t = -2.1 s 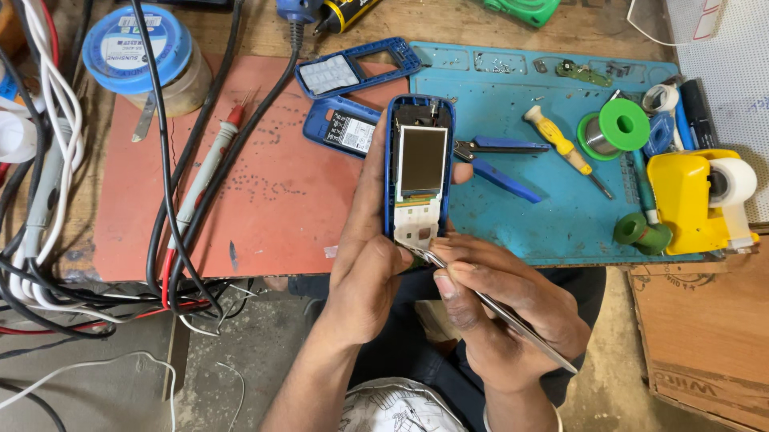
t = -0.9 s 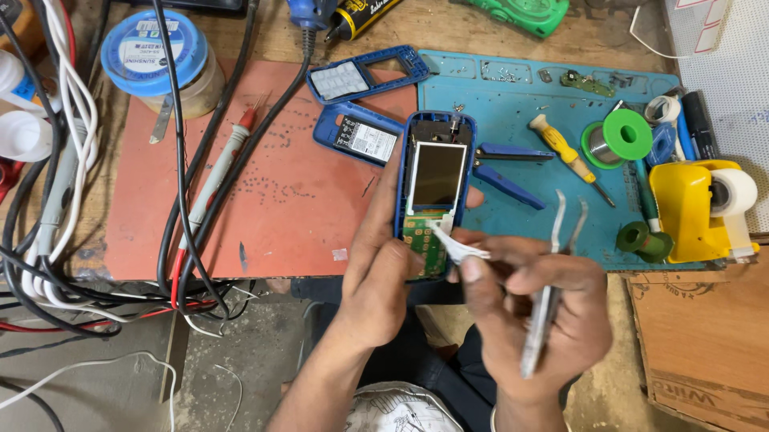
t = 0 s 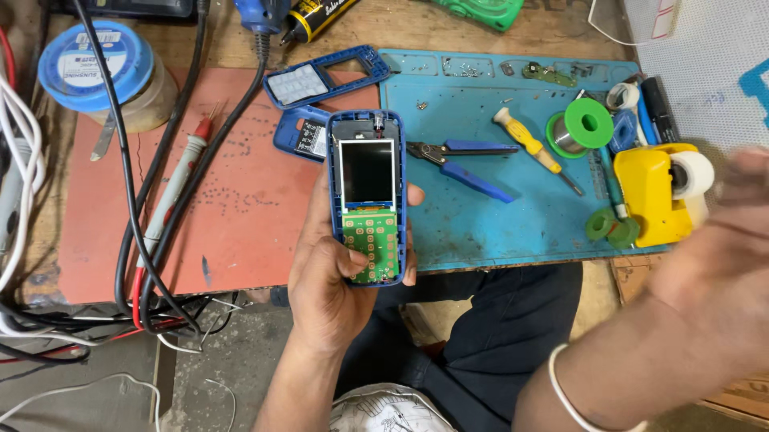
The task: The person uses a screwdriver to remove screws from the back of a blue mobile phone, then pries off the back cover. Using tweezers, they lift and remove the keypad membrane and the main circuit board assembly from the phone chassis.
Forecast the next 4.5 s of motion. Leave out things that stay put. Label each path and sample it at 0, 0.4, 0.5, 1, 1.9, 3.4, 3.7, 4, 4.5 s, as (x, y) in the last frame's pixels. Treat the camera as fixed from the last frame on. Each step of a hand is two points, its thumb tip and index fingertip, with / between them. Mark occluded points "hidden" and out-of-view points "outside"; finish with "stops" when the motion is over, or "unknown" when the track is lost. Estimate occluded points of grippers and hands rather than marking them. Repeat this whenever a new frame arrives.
curved metal tweezers: hidden hidden hidden hidden (457, 349) (474, 236) (451, 250) (430, 253) (462, 225)
green circuit board with screen: (369, 203) (372, 202) (371, 203) (372, 202) (367, 203) (364, 220) (361, 238) (361, 239) (366, 251)
blue phone chassis: (368, 197) (372, 196) (370, 197) (371, 197) (367, 196) (361, 212) (357, 231) (358, 232) (365, 245)
left hand: (354, 259)/(360, 143) (356, 258)/(358, 136) (354, 261)/(355, 136) (350, 252)/(359, 137) (304, 191)/(365, 138) (306, 219)/(341, 136) (283, 195)/(344, 156) (283, 199)/(358, 153) (292, 189)/(388, 156)

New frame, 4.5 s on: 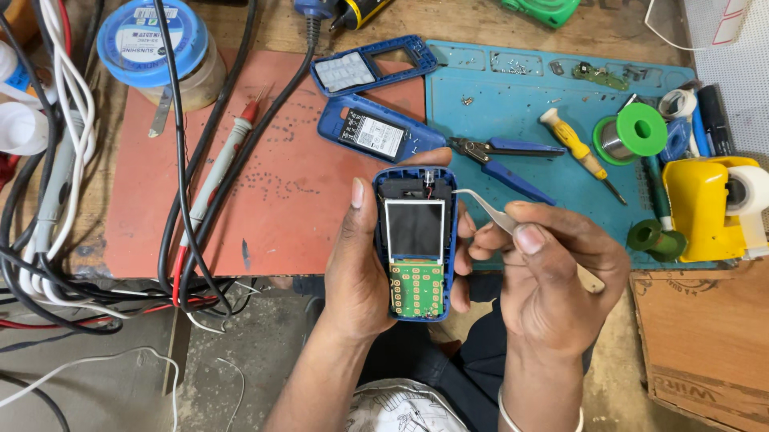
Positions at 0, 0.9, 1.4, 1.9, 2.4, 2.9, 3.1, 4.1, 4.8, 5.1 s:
curved metal tweezers: (517, 230) (440, 343) (428, 333) (405, 318) (467, 339) (419, 308) (443, 341) (513, 328) (493, 335) (510, 326)
green circuit board with screen: (416, 250) (382, 243) (380, 243) (388, 236) (385, 241) (383, 235) (384, 239) (393, 272) (394, 273) (396, 278)
blue phone chassis: (416, 244) (379, 241) (377, 239) (382, 235) (382, 240) (379, 235) (380, 238) (389, 266) (390, 268) (393, 271)
left hand: (349, 182)/(443, 154) (290, 229)/(366, 207) (292, 231)/(364, 210) (293, 227)/(358, 196) (290, 228)/(361, 198) (285, 222)/(348, 188) (281, 226)/(351, 188) (303, 222)/(391, 220) (307, 221)/(397, 224) (312, 221)/(403, 231)
right hand: (532, 235)/(521, 216) (404, 325)/(424, 305) (395, 315)/(410, 295) (385, 315)/(393, 310) (439, 316)/(456, 302) (413, 310)/(426, 308) (420, 323)/(440, 316) (482, 306)/(498, 294) (460, 307)/(486, 300) (475, 308)/(494, 299)

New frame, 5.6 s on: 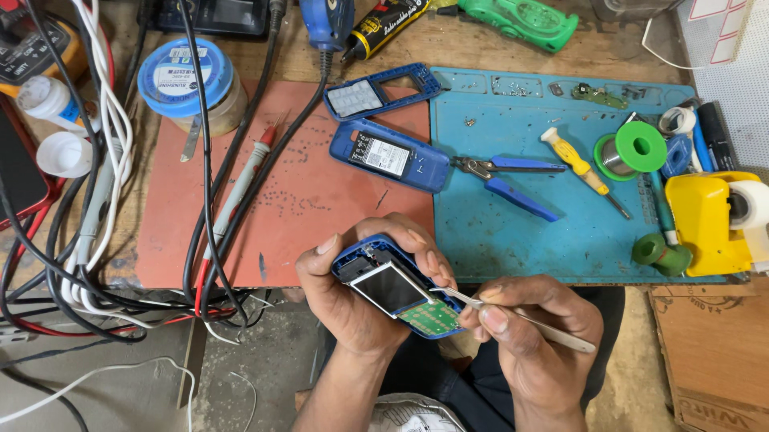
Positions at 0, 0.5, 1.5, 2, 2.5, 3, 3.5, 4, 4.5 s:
curved metal tweezers: (519, 318) (514, 310) (546, 365) (573, 354) (539, 341) (540, 359) (538, 388) (536, 373) (560, 357)
green circuit board with screen: (401, 296) (402, 293) (403, 272) (416, 292) (431, 313) (453, 324) (457, 313) (444, 312) (430, 313)
blue phone chassis: (399, 286) (400, 283) (401, 266) (414, 285) (428, 304) (452, 316) (466, 299) (457, 296) (466, 317)
left hand: (324, 236)/(412, 249) (328, 233)/(413, 245) (318, 216)/(398, 201) (328, 225)/(398, 235) (354, 244)/(410, 260) (389, 296)/(398, 254) (498, 332)/(431, 279) (488, 325)/(416, 301) (460, 336)/(396, 280)
right hand: (497, 312)/(494, 297) (499, 303)/(498, 288) (518, 354)/(536, 340) (583, 371)/(575, 311) (479, 326)/(512, 293) (497, 331)/(518, 318) (496, 343)/(525, 332) (499, 329)/(521, 319) (565, 357)/(533, 312)

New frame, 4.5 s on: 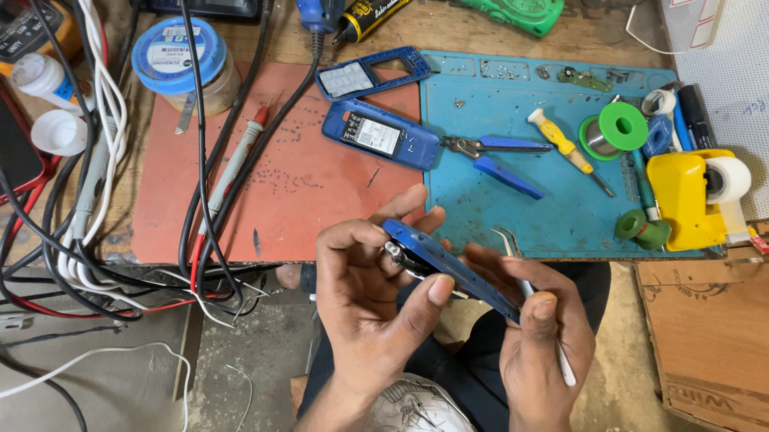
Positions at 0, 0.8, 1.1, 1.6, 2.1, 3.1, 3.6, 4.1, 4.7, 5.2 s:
curved metal tweezers: (538, 306) (585, 342) (566, 291) (562, 282) (558, 278) (611, 349) (525, 326) (561, 317) (566, 309) (547, 316)
green circuit board with screen: (418, 266) (497, 254) (470, 256) (464, 252) (461, 248) (437, 255) (414, 240) (450, 278) (450, 258) (399, 229)
blue phone chassis: (452, 269) (494, 249) (469, 250) (462, 247) (458, 240) (422, 237) (426, 234) (448, 267) (460, 242) (410, 220)
left hand: (446, 283)/(386, 232) (470, 282)/(478, 255) (462, 291)/(467, 278) (438, 285)/(451, 266) (427, 272)/(455, 257) (368, 233)/(444, 183) (443, 289)/(437, 219) (460, 314)/(464, 278) (463, 299)/(448, 229) (450, 239)/(409, 194)
right hand: (542, 302)/(515, 269) (578, 267)/(526, 261) (541, 274)/(530, 249) (519, 276)/(525, 251) (514, 267)/(519, 246) (534, 343)/(578, 328) (455, 318)/(493, 304) (506, 314)/(533, 297) (499, 302)/(536, 293) (557, 337)/(541, 271)

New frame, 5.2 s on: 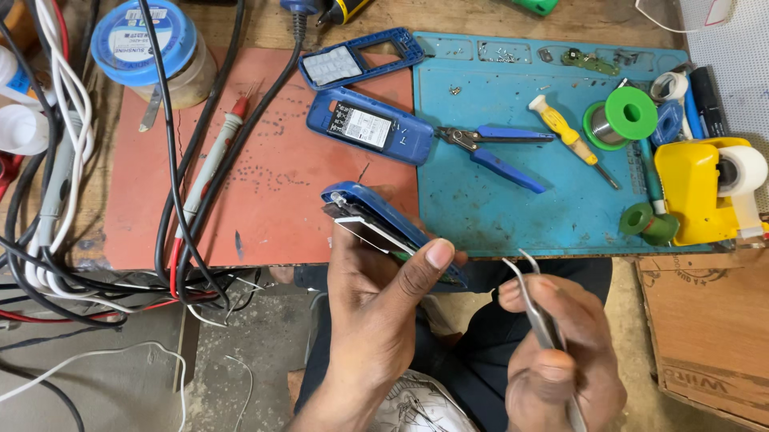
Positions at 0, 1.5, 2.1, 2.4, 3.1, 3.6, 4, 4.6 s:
curved metal tweezers: (548, 338) (537, 339) (576, 327) (538, 310) (588, 310) (655, 333) (636, 323) (638, 334)
green circuit board with screen: (384, 238) (418, 246) (409, 241) (441, 237) (516, 235) (607, 267) (586, 260) (582, 268)
blue phone chassis: (396, 228) (427, 238) (421, 226) (435, 222) (467, 222) (372, 69) (391, 129) (394, 119)
left hand: (441, 250)/(397, 197) (467, 259)/(439, 207) (455, 252)/(421, 197) (380, 235)/(420, 191) (443, 245)/(452, 193) (338, 56)/(342, 19) (391, 109)/(395, 89) (394, 169)/(401, 78)
right hand: (558, 365)/(541, 285) (490, 308)/(508, 299) (548, 326)/(566, 280) (441, 290)/(507, 275) (490, 286)/(566, 269) (570, 298)/(638, 297) (551, 301)/(616, 295) (549, 306)/(616, 303)

